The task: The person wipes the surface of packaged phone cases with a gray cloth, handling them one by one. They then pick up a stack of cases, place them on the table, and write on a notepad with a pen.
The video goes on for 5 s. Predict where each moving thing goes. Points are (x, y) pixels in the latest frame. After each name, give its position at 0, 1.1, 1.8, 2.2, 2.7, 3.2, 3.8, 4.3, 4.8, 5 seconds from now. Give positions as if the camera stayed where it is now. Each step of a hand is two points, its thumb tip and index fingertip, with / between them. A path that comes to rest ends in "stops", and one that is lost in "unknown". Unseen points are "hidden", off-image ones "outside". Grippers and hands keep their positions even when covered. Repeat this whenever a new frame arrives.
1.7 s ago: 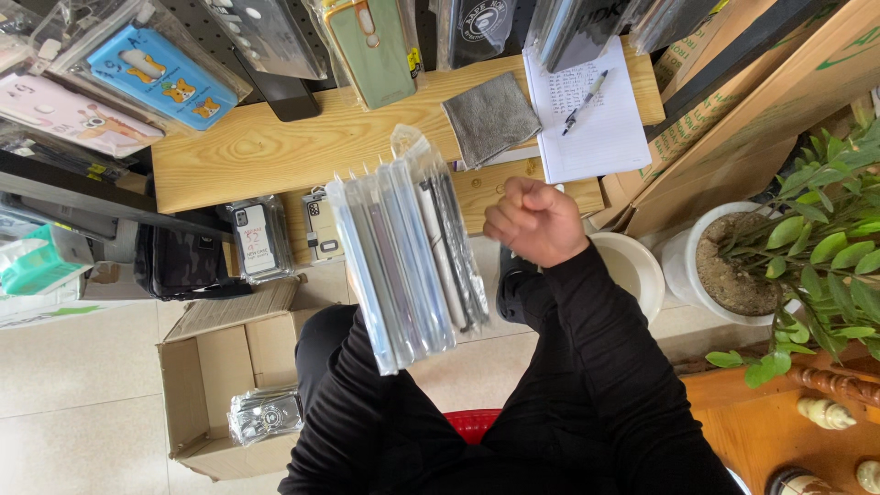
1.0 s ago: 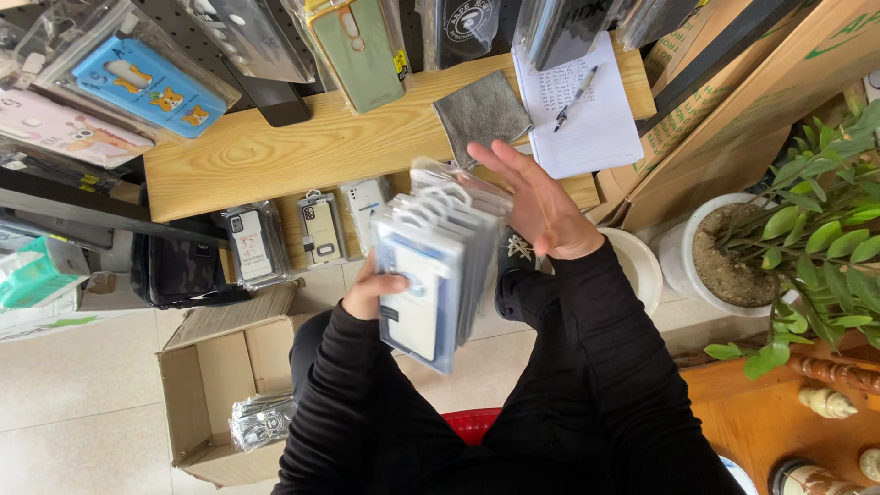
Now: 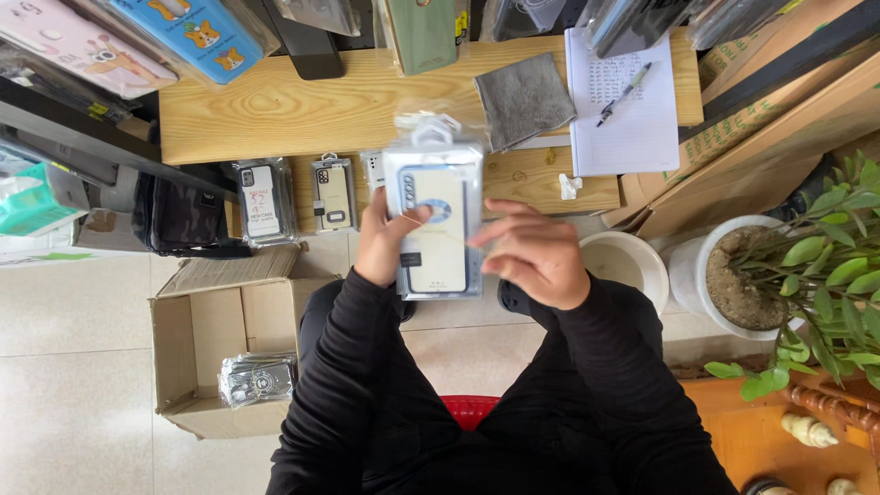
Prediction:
stack of packaged phone cases: (436, 217) (497, 183) (459, 204) (460, 115) (452, 102) (454, 99) (421, 158) (393, 106) (387, 105) (388, 95)
clear and black pen: (623, 95) (623, 95) (623, 95) (623, 95) (623, 95) (623, 95) (623, 95) (623, 95) (637, 114) (657, 132)
left hand: (432, 215)/(416, 197) (459, 250)/(441, 198) (452, 238)/(397, 173) (457, 179)/(400, 92) (461, 139)/(408, 73) (465, 135)/(411, 76) (424, 169)/(395, 146) (385, 112)/(350, 108) (371, 130)/(343, 132) (383, 145)/(360, 148)
right hand: (482, 272)/(482, 272) (514, 186)/(503, 153) (468, 237)/(503, 153) (461, 180)/(478, 97) (451, 150)/(469, 87) (443, 144)/(470, 86) (448, 154)/(450, 159) (582, 124)/(593, 114) (627, 145)/(639, 124) (663, 153)/(673, 161)

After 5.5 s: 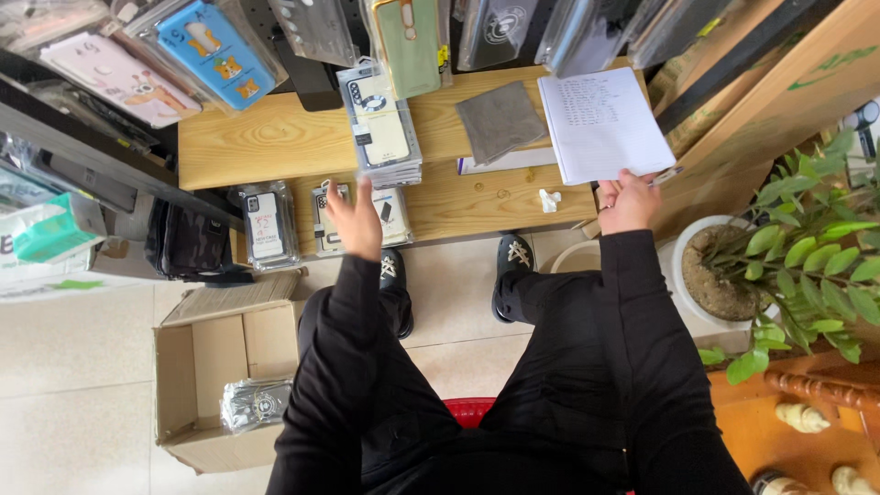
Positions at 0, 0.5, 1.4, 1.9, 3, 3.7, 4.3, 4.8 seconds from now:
white lined notepad: (605, 127) (511, 177) (449, 186) (440, 181) (388, 151) (375, 145) (380, 150) (382, 151)
clear and black pen: (663, 177) (608, 268) (465, 158) (455, 115) (379, 133) (359, 132) stops
left hand: (370, 183)/(341, 190) (495, 239)/(483, 205) (442, 236)/(441, 215) (441, 240)/(442, 223) (384, 205)/(373, 183) (383, 192)/(381, 191) stops
right hand: (621, 177)/(638, 177) (560, 262)/(581, 256) (476, 166)/(510, 120) (498, 158)/(500, 97) (388, 174)/(392, 171) (375, 166)/(382, 176) stops

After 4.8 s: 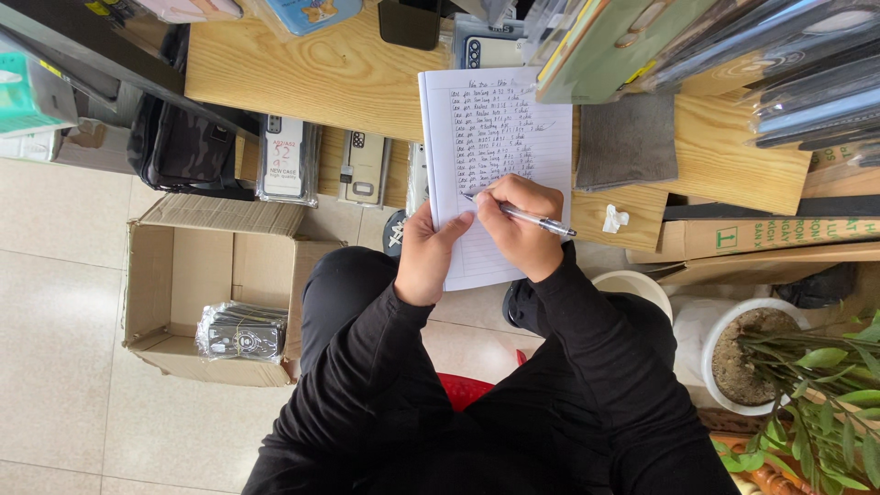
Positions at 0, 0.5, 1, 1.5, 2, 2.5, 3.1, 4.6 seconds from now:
clear and black pen: (520, 214) (521, 212) (534, 213) (529, 212) (535, 210) (537, 208) (540, 208) (546, 203)
right hand: (484, 192)/(492, 218) (487, 189)/(495, 218) (498, 190)/(505, 219) (494, 189)/(501, 217) (499, 188)/(506, 218) (503, 186)/(509, 216) (505, 185)/(512, 215) (514, 184)/(518, 214)

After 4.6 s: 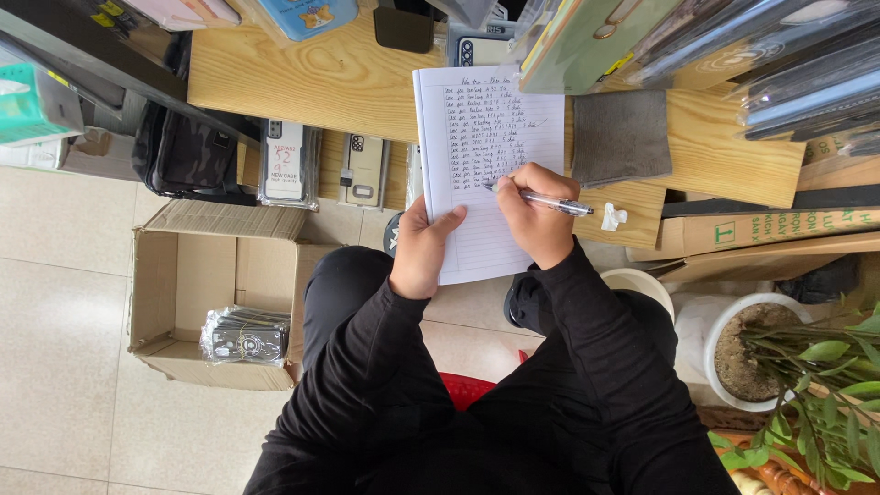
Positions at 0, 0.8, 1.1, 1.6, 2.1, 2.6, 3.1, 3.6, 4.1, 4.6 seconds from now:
clear and black pen: (539, 198) (543, 197) (542, 195) (542, 194) (554, 195) (551, 195) (552, 194) (559, 194) stops
right hand: (507, 180)/(512, 209) (509, 179)/(512, 208) (511, 178)/(514, 206) (513, 178)/(516, 204) (518, 177)/(521, 203) (518, 178)/(524, 205) (521, 176)/(524, 203) (526, 176)/(526, 203) stops

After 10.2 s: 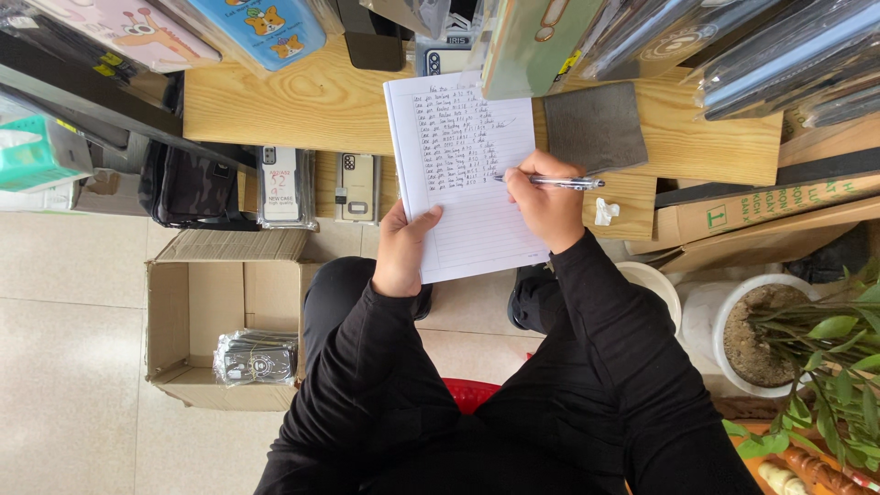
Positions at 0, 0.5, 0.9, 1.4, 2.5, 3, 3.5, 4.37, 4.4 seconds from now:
white lined notepad: (465, 177) (466, 177) (466, 176) (466, 177) (465, 177) (469, 173) (515, 208) (733, 186) (730, 187)
clear and black pen: (549, 180) (543, 184) (544, 183) (546, 181) (555, 175) (582, 180) (587, 232) (794, 223) (791, 220)
left hand: (442, 205)/(439, 196) (442, 206)/(439, 196) (443, 206)/(440, 197) (442, 206)/(439, 198) (441, 206)/(438, 196) (444, 206)/(442, 198) (485, 238)/(482, 230) (518, 280)/(516, 261) (519, 280)/(517, 262)
right hand: (511, 174)/(516, 198) (508, 177)/(515, 199) (509, 177)/(517, 199) (513, 174)/(519, 196) (517, 174)/(521, 194) (572, 158)/(570, 141) (567, 225)/(595, 207) (771, 215)/(788, 208) (770, 207)/(788, 198)

